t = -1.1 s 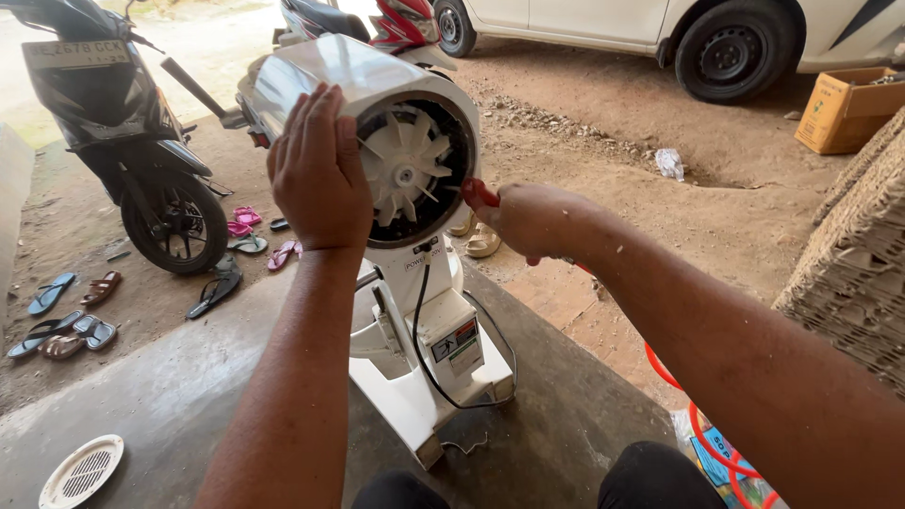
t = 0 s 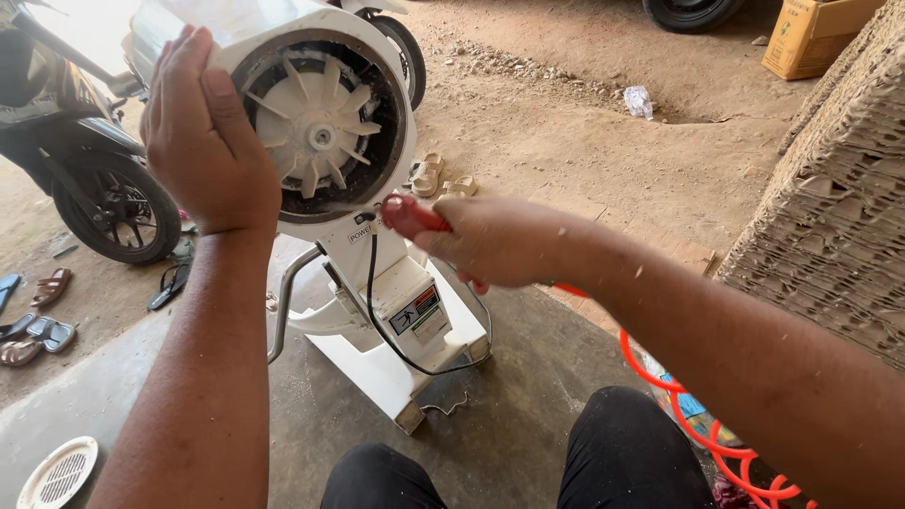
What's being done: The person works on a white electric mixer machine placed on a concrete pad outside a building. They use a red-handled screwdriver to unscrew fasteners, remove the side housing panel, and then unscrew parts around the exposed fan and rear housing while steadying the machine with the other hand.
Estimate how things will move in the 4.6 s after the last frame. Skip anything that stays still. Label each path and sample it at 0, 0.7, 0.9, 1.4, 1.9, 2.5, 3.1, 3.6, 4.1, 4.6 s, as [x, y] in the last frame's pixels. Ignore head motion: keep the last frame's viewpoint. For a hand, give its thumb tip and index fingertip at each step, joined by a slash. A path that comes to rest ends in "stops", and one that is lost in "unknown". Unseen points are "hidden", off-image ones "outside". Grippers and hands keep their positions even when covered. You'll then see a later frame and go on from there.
red-handled tool with metal shaft: [407, 216] [470, 146] [468, 141] [471, 157] [444, 207] [440, 191] [442, 162] [452, 158] [442, 140] [452, 153]
left hand: [203, 62]/[204, 22] [243, 62]/[201, 23] [273, 99]/[205, 31] [244, 120]/[213, 34] [237, 136]/[216, 34] stops
right hand: [413, 236]/[446, 253] [476, 174]/[493, 193] [469, 170]/[490, 194] [477, 183]/[495, 208] [449, 232]/[465, 250] [440, 214]/[456, 241] [438, 184]/[460, 217] [458, 173]/[486, 210] [446, 165]/[477, 195] [460, 178]/[489, 202]

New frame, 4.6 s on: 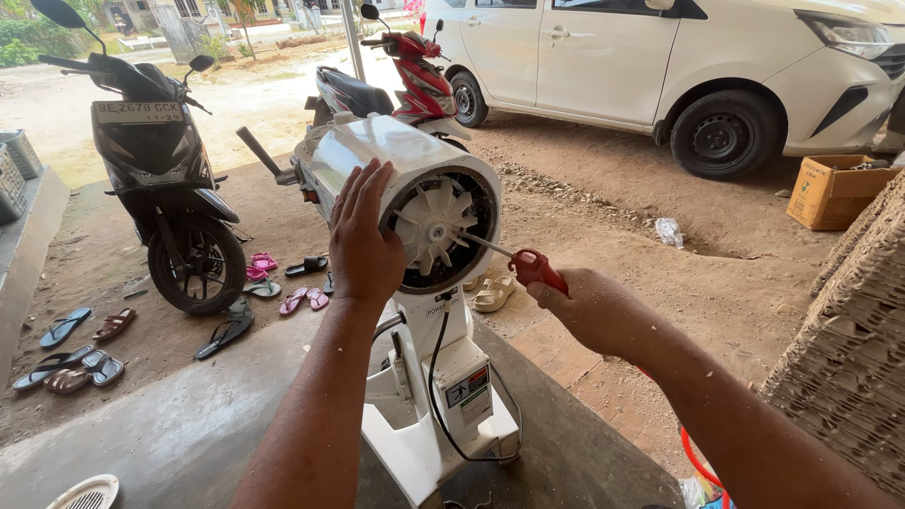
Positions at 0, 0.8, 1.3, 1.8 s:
red-handled tool with metal shaft: [529, 266] [530, 289] [517, 292] [501, 295]
left hand: [376, 230]/[387, 167] [377, 231]/[375, 173] [400, 255]/[367, 224] [400, 266]/[394, 247]
right hand: [534, 286]/[553, 308] [534, 306]/[552, 329] [520, 312]/[541, 335] [506, 318]/[522, 330]

